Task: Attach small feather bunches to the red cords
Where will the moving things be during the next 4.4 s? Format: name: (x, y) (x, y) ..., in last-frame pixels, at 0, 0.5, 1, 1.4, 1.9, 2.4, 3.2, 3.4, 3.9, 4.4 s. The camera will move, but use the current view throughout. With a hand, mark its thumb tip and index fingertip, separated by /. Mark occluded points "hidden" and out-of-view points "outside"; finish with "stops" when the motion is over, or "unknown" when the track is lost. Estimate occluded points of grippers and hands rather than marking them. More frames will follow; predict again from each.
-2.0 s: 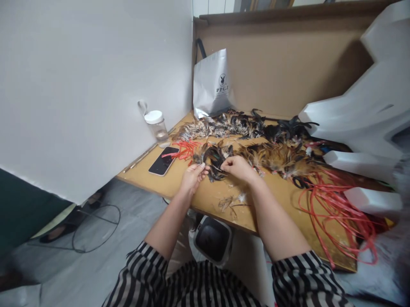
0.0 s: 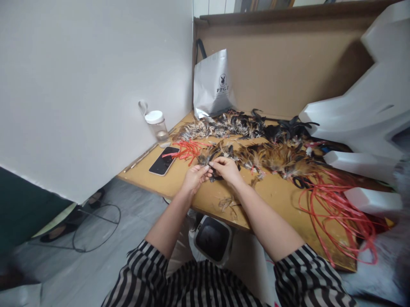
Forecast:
small brown and black feather bunch: (204, 159) (203, 159) (197, 156) (197, 156) (197, 157) (202, 160) (203, 158) (204, 159) (200, 157) (197, 156)
left hand: (210, 167)/(210, 168) (208, 167)/(209, 168) (203, 164)/(203, 163) (203, 164)/(203, 163) (203, 164)/(203, 162) (208, 166)/(207, 169) (209, 167)/(209, 168) (210, 167)/(210, 169) (206, 165)/(206, 167) (203, 164)/(203, 164)
right hand: (210, 163)/(212, 166) (212, 163)/(211, 164) (213, 177)/(213, 173) (217, 162)/(216, 164) (212, 165)/(212, 166) (211, 170)/(213, 172) (210, 163)/(211, 165) (210, 164)/(212, 166) (212, 164)/(212, 165) (212, 173)/(212, 175)

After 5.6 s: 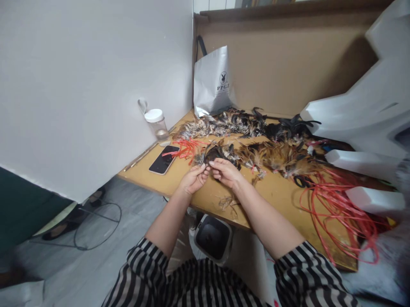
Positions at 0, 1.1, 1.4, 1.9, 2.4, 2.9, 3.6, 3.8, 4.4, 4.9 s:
dark feather: hidden hidden hidden hidden (216, 169) (218, 162) (212, 158) (212, 157) (211, 154) (210, 159)
right hand: (211, 164)/(213, 166) (210, 162)/(214, 165) (212, 163)/(213, 165) (222, 172)/(222, 175) (221, 181)/(220, 182) (222, 175)/(221, 175) (212, 165)/(214, 167) (210, 163)/(213, 165) (213, 160)/(216, 163) (212, 161)/(216, 164)

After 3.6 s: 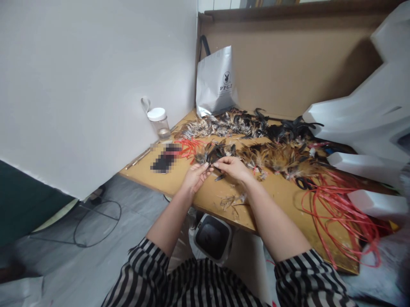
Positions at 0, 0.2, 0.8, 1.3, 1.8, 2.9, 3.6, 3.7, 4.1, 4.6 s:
right hand: (215, 164)/(216, 167) (213, 163)/(215, 165) (216, 160)/(218, 163) (215, 161)/(218, 163) (209, 166)/(213, 166) (221, 162)/(223, 163) (219, 179)/(218, 180) (219, 177)/(219, 179) (221, 157)/(221, 157) (216, 162)/(215, 162)

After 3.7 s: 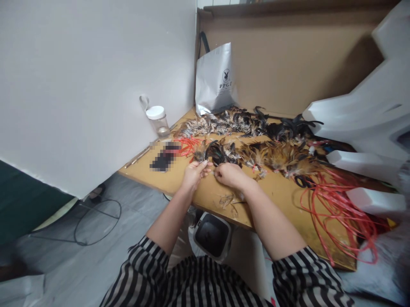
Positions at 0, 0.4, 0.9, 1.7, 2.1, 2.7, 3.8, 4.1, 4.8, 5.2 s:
small brown and black feather bunch: (201, 155) (202, 156) (200, 156) (204, 156) (203, 156) (200, 155) (205, 157) (207, 158) (211, 158) (214, 161)
left hand: (208, 162)/(209, 162) (208, 164)/(210, 163) (205, 163)/(206, 161) (210, 165)/(210, 164) (209, 164)/(209, 164) (207, 161)/(207, 161) (212, 166)/(211, 167) (213, 166)/(213, 167) (214, 168)/(214, 170) (218, 169)/(217, 173)
right hand: (218, 175)/(218, 177) (220, 155)/(221, 155) (215, 160)/(214, 160) (212, 163)/(213, 169) (211, 165)/(212, 167) (211, 162)/(215, 164) (210, 162)/(215, 164) (211, 161)/(217, 164) (211, 165)/(215, 166) (230, 149)/(230, 150)

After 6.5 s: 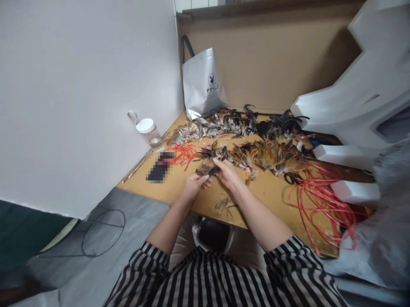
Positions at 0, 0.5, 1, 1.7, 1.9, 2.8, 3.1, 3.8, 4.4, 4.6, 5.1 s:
small brown and black feather bunch: (206, 169) (188, 163) (190, 163) (199, 166) (195, 164) (193, 164) (193, 163) (189, 162) (194, 164) stops
left hand: (209, 176)/(210, 179) (194, 171)/(195, 171) (196, 171)/(197, 171) (203, 175)/(203, 179) (199, 172)/(201, 173) (200, 172)/(201, 173) (199, 171)/(199, 172) (195, 170)/(196, 170) (200, 172)/(202, 172) stops
right hand: (215, 160)/(213, 163) (213, 177)/(214, 177) (215, 177)/(214, 179) (199, 173)/(198, 173) (203, 166)/(204, 168) (199, 169)/(202, 169) (209, 164)/(210, 165) (214, 177)/(214, 179) (204, 170)/(204, 169) stops

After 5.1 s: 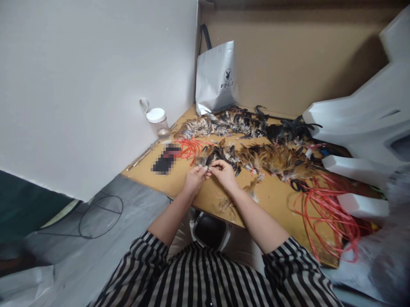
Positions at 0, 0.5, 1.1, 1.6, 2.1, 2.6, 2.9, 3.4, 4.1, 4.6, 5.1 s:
small brown and black feather bunch: (202, 159) (204, 160) (204, 160) (207, 161) (209, 163) (211, 164) (211, 163) (196, 157) stops
dark feather: hidden hidden hidden hidden hidden hidden hidden hidden (216, 167) (221, 159) (217, 158)
left hand: (209, 168)/(208, 169) (209, 169)/(209, 170) (210, 169)/(210, 169) (210, 171)/(211, 172) (212, 174)/(213, 178) (213, 175)/(213, 177) (213, 174)/(213, 176) (202, 166)/(204, 165) stops
right hand: (210, 168)/(211, 167) (211, 166)/(212, 167) (211, 166)/(212, 167) (210, 169)/(210, 170) (212, 171)/(214, 177) (210, 172)/(214, 176) (211, 170)/(213, 173) (226, 162)/(225, 161) (224, 167)/(222, 166) (224, 160)/(226, 163) (222, 162)/(225, 164)

